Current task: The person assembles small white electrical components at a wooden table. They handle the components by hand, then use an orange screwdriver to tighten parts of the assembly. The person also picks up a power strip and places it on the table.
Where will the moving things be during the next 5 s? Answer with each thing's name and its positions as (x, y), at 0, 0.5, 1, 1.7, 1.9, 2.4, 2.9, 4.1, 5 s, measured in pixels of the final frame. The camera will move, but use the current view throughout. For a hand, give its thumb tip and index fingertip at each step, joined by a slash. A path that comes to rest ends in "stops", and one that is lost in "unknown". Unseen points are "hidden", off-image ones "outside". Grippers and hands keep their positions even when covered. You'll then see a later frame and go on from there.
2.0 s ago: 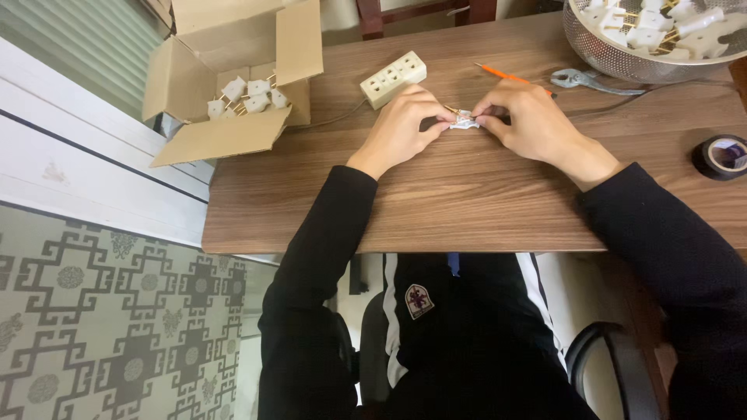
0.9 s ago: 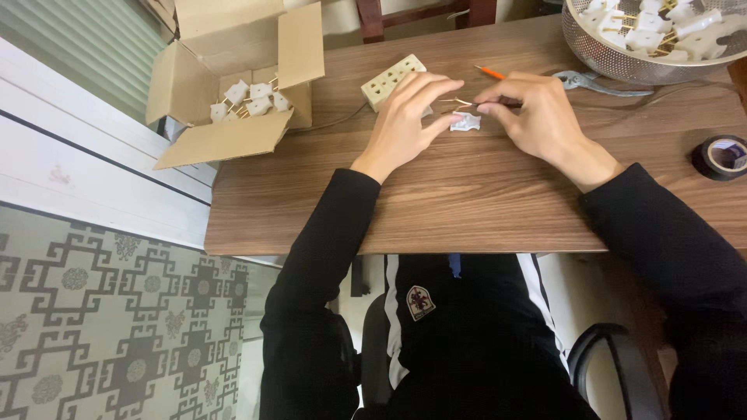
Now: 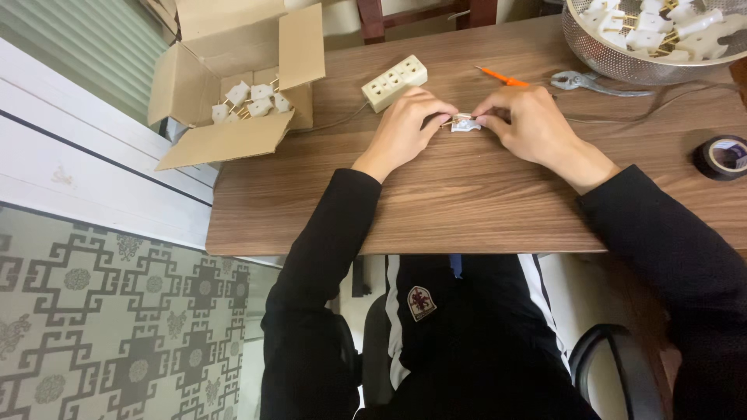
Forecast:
left hand: (446, 119)/(455, 116) (450, 118)/(457, 118) (448, 122)/(451, 124) (443, 133)/(453, 127) (452, 134)/(456, 126) (452, 130)/(453, 127) (453, 127)/(453, 129) (455, 141)/(454, 139) (456, 140)/(454, 141)
right hand: (480, 120)/(476, 116) (480, 120)/(477, 118) (481, 122)/(476, 117) (483, 118)/(480, 121) (480, 119)/(477, 119) (482, 123)/(480, 123) (483, 122)/(481, 123) (481, 130)/(479, 125) (486, 134)/(490, 138)

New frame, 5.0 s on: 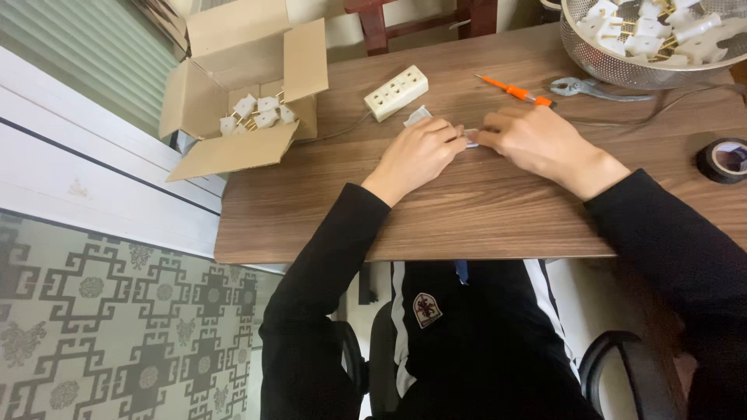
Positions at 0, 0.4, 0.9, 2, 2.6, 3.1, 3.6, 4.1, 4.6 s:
left hand: (457, 147)/(456, 148) (460, 144)/(458, 145) (463, 145)/(464, 145) (456, 144)/(457, 151) (450, 145)/(461, 142) (451, 132)/(467, 121) (456, 145)/(455, 148) stops
right hand: (486, 141)/(491, 145) (482, 137)/(490, 137) (473, 136)/(478, 130) (488, 143)/(490, 144) stops

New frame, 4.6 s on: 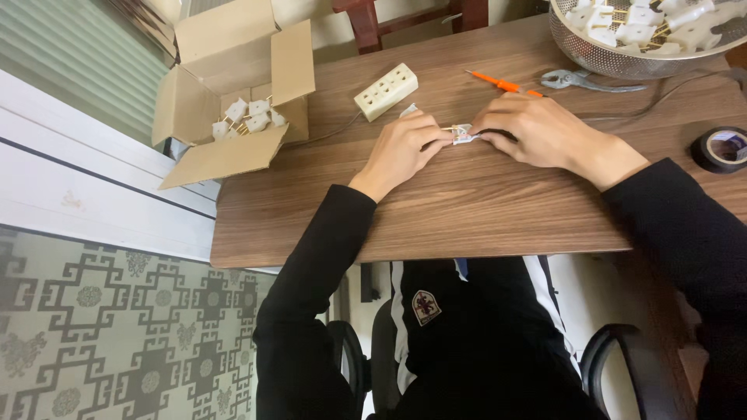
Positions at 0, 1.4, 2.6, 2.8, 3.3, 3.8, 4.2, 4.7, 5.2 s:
left hand: (448, 141)/(449, 143) (455, 150)/(454, 134) (451, 143)/(455, 133) (453, 150)/(456, 132) (453, 150)/(456, 132) (450, 151)/(456, 127) (452, 152)/(450, 132) (447, 152)/(447, 119) (419, 119)/(422, 114)
right hand: (485, 137)/(483, 136) (483, 139)/(487, 137) (471, 144)/(466, 141) (469, 143)/(465, 139) (467, 144)/(469, 146) (476, 143)/(471, 144) (470, 143)/(463, 145) (471, 142)/(468, 143) (462, 146)/(467, 144)

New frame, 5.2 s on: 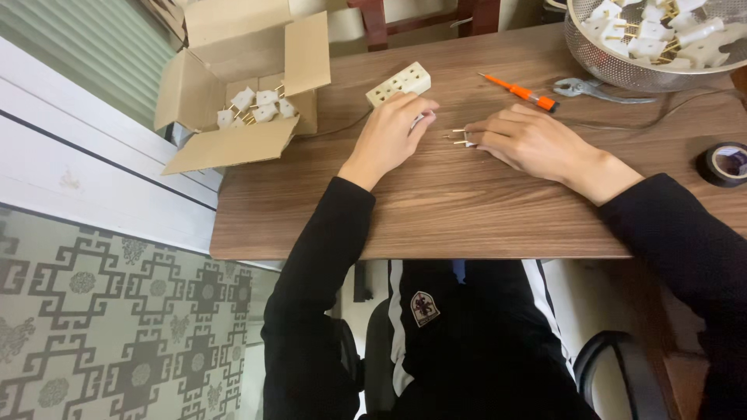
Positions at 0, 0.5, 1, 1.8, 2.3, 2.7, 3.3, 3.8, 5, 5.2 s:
white plug cover half: (419, 118) (424, 114) (453, 107) (460, 115) (478, 130) (479, 128) (481, 130) (477, 133) (481, 129) (482, 128)
brown power cord with brass pins: (621, 128) (621, 129) (622, 128) (623, 128) (623, 131) (622, 129) (621, 124) (620, 123) (622, 112) (624, 112)
left hand: (431, 118)/(435, 113) (424, 122)/(420, 115) (455, 121)/(452, 85) (459, 131)/(452, 109) (475, 145)/(471, 126) (474, 146)/(474, 126) (475, 145)/(475, 128) (472, 147)/(476, 130) stops
right hand: (475, 147)/(479, 146) (477, 145)/(474, 142) (480, 142)/(472, 142) (479, 144)/(472, 110) (484, 145)/(473, 92) (488, 143)/(479, 108) (499, 136)/(496, 126) (489, 135)/(484, 128) (496, 130)/(495, 125) (502, 125)/(496, 120)

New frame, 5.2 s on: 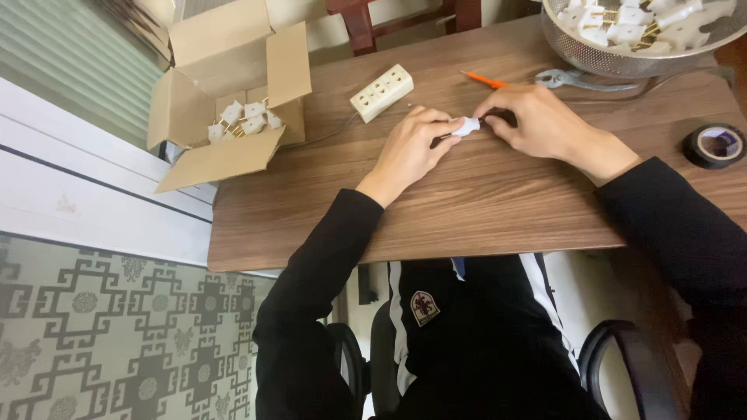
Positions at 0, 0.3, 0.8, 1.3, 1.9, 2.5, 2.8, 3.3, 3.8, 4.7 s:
white plug base half: (466, 129) (462, 131) (463, 129) (462, 130) (462, 130) (470, 117) (473, 102) (478, 105) (477, 106) (477, 116)
white plug cover half: (466, 126) (462, 128) (464, 124) (463, 125) (463, 125) (470, 113) (474, 98) (479, 99) (478, 102) (477, 111)
left hand: (454, 141)/(462, 129) (454, 142)/(463, 123) (456, 145)/(456, 104) (457, 144)/(456, 104) (458, 141)/(458, 111) (460, 125)/(461, 100) (471, 117)/(457, 86) (472, 122)/(456, 81) (469, 123)/(459, 85) (468, 129)/(472, 100)
right hand: (486, 122)/(479, 117) (471, 131)/(467, 122) (462, 135)/(457, 126) (464, 135)/(459, 131) (474, 131)/(456, 127) (475, 120)/(471, 108) (474, 107)/(477, 89) (479, 109)/(478, 93) (482, 108)/(474, 95) (483, 121)/(484, 108)

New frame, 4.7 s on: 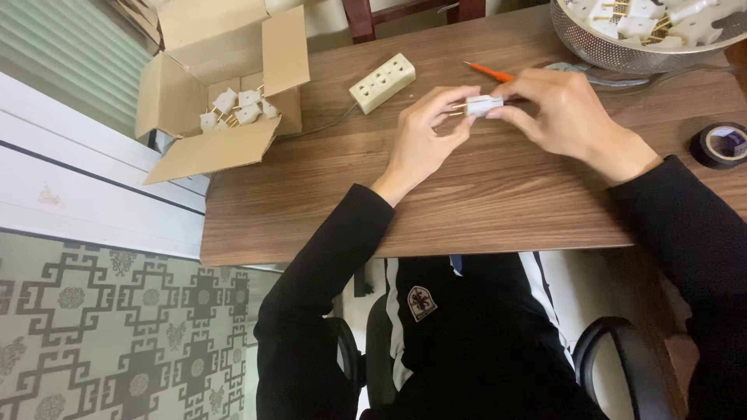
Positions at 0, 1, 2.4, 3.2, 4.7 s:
white plug base half: (483, 108) (474, 107) (472, 114) (469, 117) (441, 73)
white plug cover half: (483, 104) (474, 104) (472, 110) (472, 109) (442, 62)
brown power cord with brass pins: (619, 90) (623, 97) (621, 115) (618, 116) (629, 73)
left hand: (473, 123)/(478, 92) (467, 107)/(471, 86) (465, 104)/(468, 93) (464, 117)/(471, 95) (431, 65)/(426, 28)
right hand: (489, 115)/(491, 101) (500, 108)/(500, 101) (485, 126)/(479, 102) (482, 118)/(481, 109) (462, 78)/(461, 71)

